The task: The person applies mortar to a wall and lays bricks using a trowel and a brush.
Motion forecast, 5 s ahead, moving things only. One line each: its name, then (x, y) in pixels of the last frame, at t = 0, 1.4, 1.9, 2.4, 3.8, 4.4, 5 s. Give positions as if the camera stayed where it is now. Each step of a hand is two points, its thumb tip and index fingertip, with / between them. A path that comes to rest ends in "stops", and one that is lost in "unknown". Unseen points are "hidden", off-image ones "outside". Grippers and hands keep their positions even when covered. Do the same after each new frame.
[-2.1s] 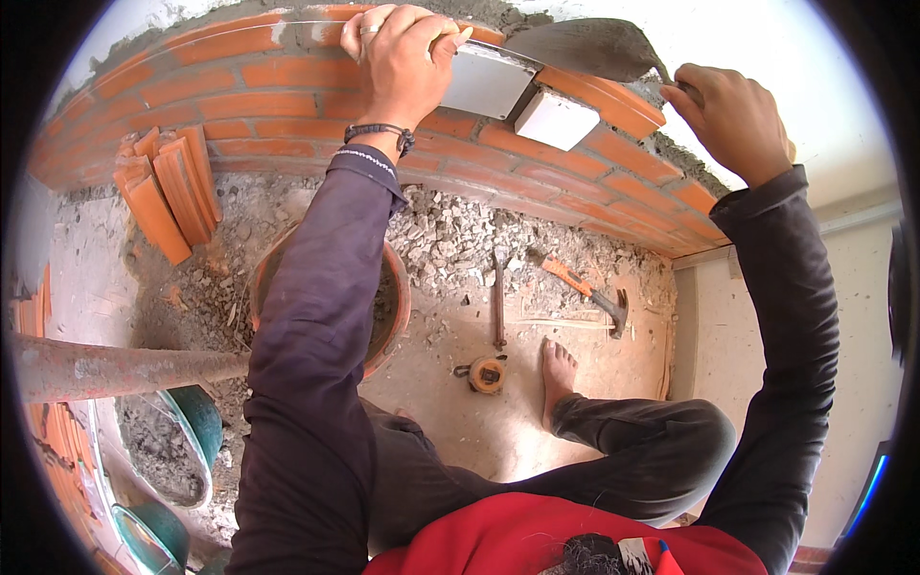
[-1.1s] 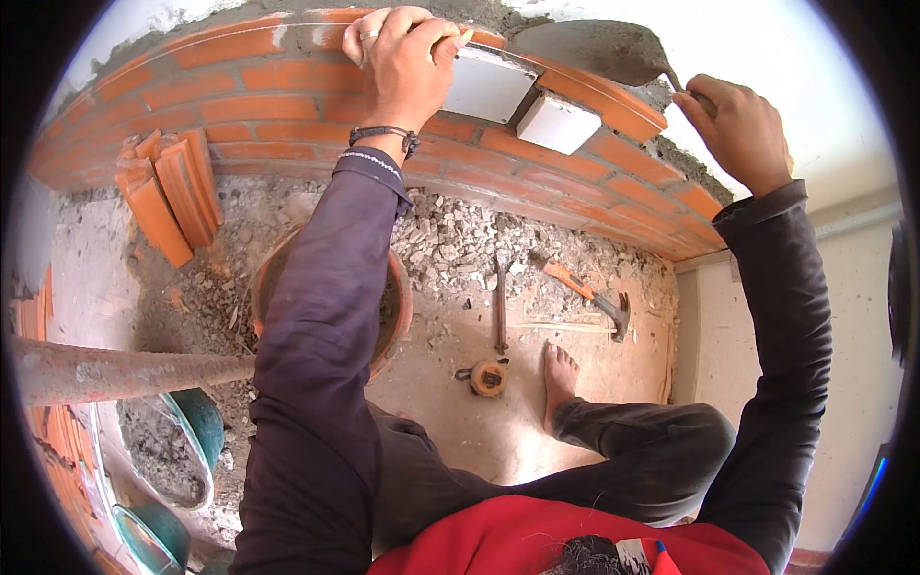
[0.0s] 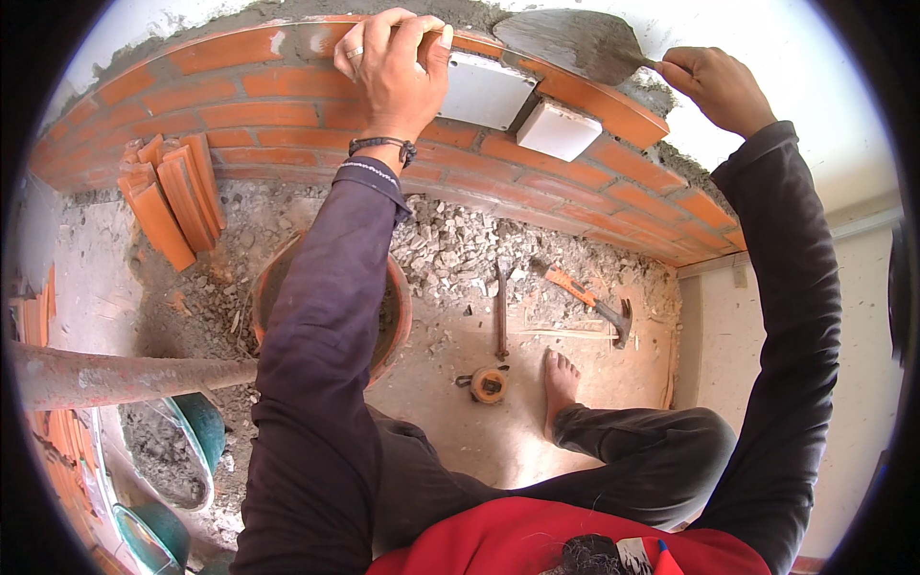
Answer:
steel trowel with wooden handle: (582, 45) (588, 37) (591, 40) (651, 37) (613, 71) (694, 112) (617, 260)
left hand: (451, 37)/(442, 30) (443, 35)/(432, 28) (443, 34)/(434, 28) (426, 25)/(418, 22) (393, 10)/(372, 4) outside outside
right hand: (659, 64)/(671, 71) (666, 70)/(676, 74) (665, 69)/(675, 77) (704, 100)/(708, 108) (683, 104)/(692, 112) (734, 151)/(739, 177) (654, 316)/(653, 330)

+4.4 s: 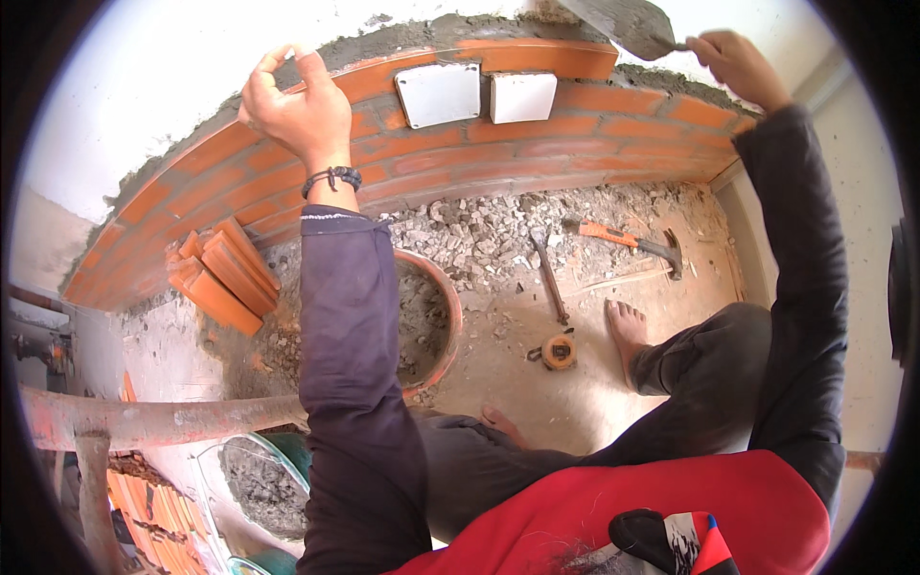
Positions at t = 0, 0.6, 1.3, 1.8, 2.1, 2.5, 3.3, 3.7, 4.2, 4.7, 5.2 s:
steel trowel with wooden handle: (632, 24) (629, 192) (579, 241) (675, 206) (782, 290) (749, 457) (724, 451) (728, 471) (761, 442) (766, 210) (574, 27)
left hand: (307, 48)/(292, 49) outside outside (628, 290)/(633, 262) (617, 280)/(625, 267) (569, 244)/(567, 241) (574, 234)/(572, 231) (586, 241)/(579, 242) (594, 252)/(590, 249) (620, 276)/(605, 265) (613, 304)/(593, 281)
right hand: (685, 42)/(705, 65) (683, 232)/(689, 247) (615, 278)/(612, 292) (681, 258)/(673, 271) (769, 352)/(765, 354) (743, 499)/(745, 496) (723, 485)/(720, 488) (719, 501)/(719, 500) (746, 477)/(747, 480) (782, 268)/(785, 269) (652, 87)/(649, 87)

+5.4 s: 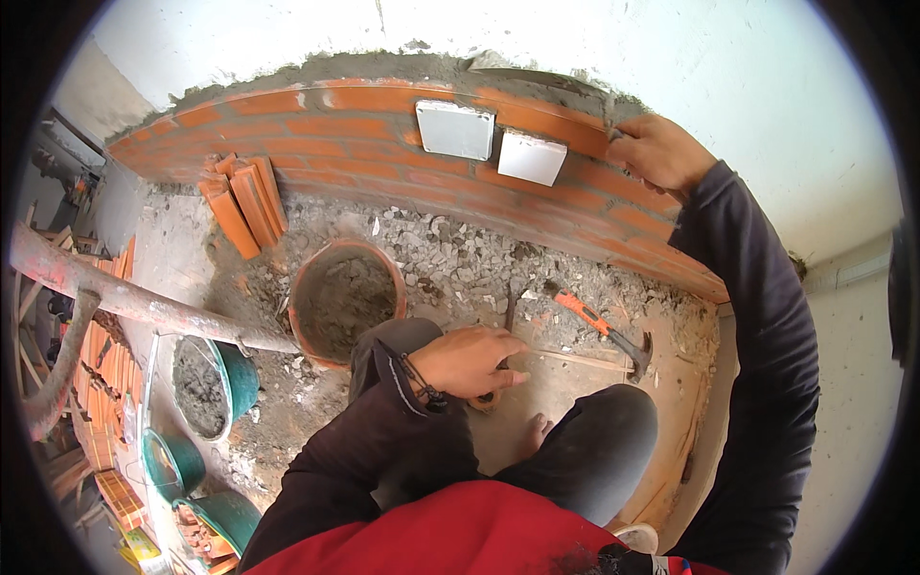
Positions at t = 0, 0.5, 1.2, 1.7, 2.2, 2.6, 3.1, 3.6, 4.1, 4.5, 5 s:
steel trowel with wooden handle: (558, 82) (566, 84) (690, 115) (676, 118) (596, 92) (514, 87) (575, 92) (652, 111) (648, 126) (656, 122) (625, 139)
left hand: (521, 379)/(521, 349) (515, 370)/(518, 338) (515, 367)/(515, 338) (512, 367)/(513, 336) (511, 365)/(513, 335) (510, 366)/(512, 336) (513, 367)/(515, 335) (513, 363)/(513, 332) stops
right hand: (614, 147)/(621, 160) (635, 140)/(648, 157) (734, 178)/(751, 200) (724, 186)/(739, 195) (650, 163)/(666, 167) (572, 149)/(587, 149) (625, 163)/(635, 161) (693, 177)/(708, 186) (690, 189)/(704, 196) (690, 188)/(702, 195) (659, 201)/(677, 208)

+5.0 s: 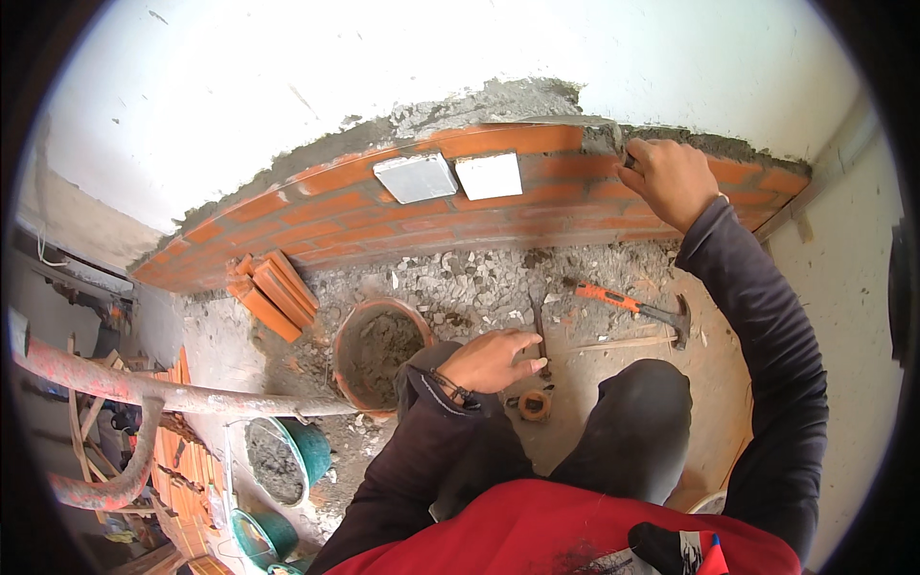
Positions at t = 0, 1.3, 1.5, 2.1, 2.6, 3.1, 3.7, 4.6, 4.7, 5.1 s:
steel trowel with wooden handle: (563, 122) (480, 154) (397, 260) (427, 343) (499, 187) (502, 108) (531, 81) (378, 334) (393, 348) (492, 278)
left hand: (541, 364)/(534, 339) (554, 480)/(548, 434) (564, 501)/(562, 459) (522, 531)/(518, 485) (525, 516)/(523, 473) (529, 507)/(527, 463) (526, 505)/(528, 462) (530, 512)/(531, 468) (529, 513)/(531, 468) (518, 514)/(519, 469)
right hand: (619, 168)/(642, 166) (553, 178)/(561, 162) (468, 279)/(479, 253) (454, 332)/(489, 334) (576, 223)/(592, 210) (577, 157)/(576, 131) (602, 130)/(618, 122) (435, 344)/(448, 332) (435, 345)/(454, 343) (533, 281)/(552, 270)

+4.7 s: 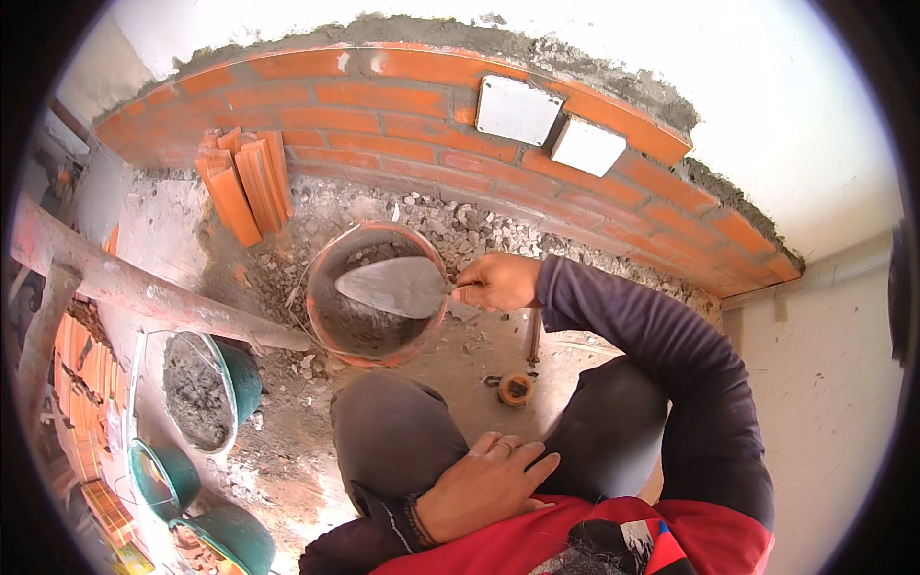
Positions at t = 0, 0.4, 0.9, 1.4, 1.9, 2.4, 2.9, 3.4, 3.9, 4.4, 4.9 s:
steel trowel with wooden handle: (400, 286) (532, 245) (590, 109) (584, 102) (625, 111) (638, 126) (647, 131) (605, 199) (579, 297) (581, 320) (573, 332)
left hand: (542, 504)/(550, 456) (535, 505)/(539, 456) (551, 508)/(553, 457) (548, 512)/(552, 460) (543, 509)/(550, 459) (539, 509)/(552, 458) (543, 512)/(553, 461) (539, 498)/(550, 450) (576, 190)/(535, 132) (591, 159)/(536, 113) (662, 274)/(656, 249)
right hand: (457, 296)/(472, 300) (580, 263)/(592, 260) (654, 175)/(664, 165) (646, 171)/(658, 160) (679, 181)/(688, 173) (687, 192)/(696, 191) (696, 195)/(706, 192) (633, 269)/(639, 263) (590, 353)/(589, 353) (597, 372)/(598, 373) (588, 376)/(587, 373)

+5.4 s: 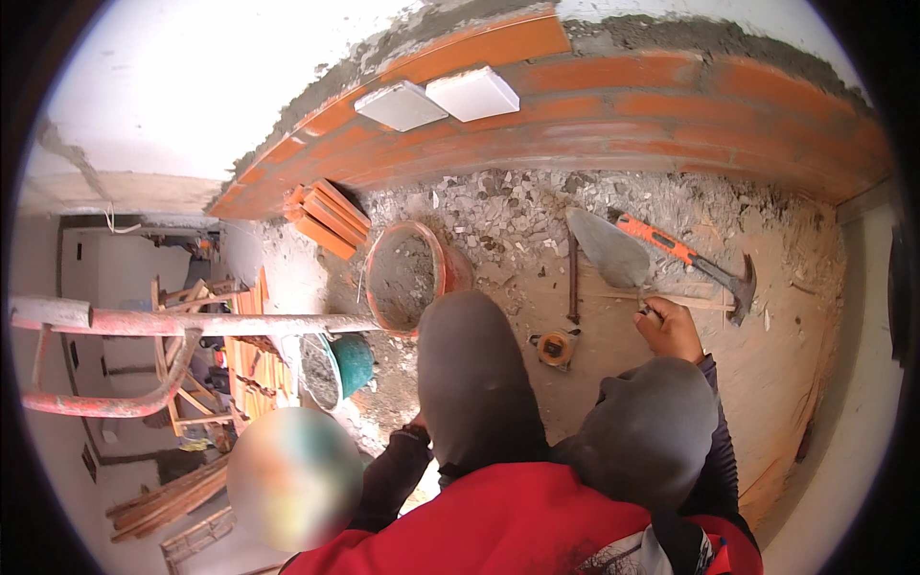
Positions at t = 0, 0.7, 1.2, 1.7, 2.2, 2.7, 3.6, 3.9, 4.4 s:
steel trowel with wooden handle: (612, 252) (467, 237) (430, 278) (422, 276) stops
left hand: (450, 378)/(461, 380) (336, 386)/(366, 374) (345, 385)/(382, 378) (438, 401)/(453, 400) (435, 386)/(442, 384) (339, 427)/(332, 430) (301, 432)/(304, 439) (299, 440)/(303, 448) (292, 449)/(302, 452)
right hand: (638, 320)/(641, 308) (536, 274)/(520, 257) (438, 278)/(450, 274) (451, 251)/(460, 225) (597, 263)/(602, 259) (567, 300)/(574, 295) (591, 295)/(600, 296) (562, 307)/(570, 304) (539, 295)/(551, 289)

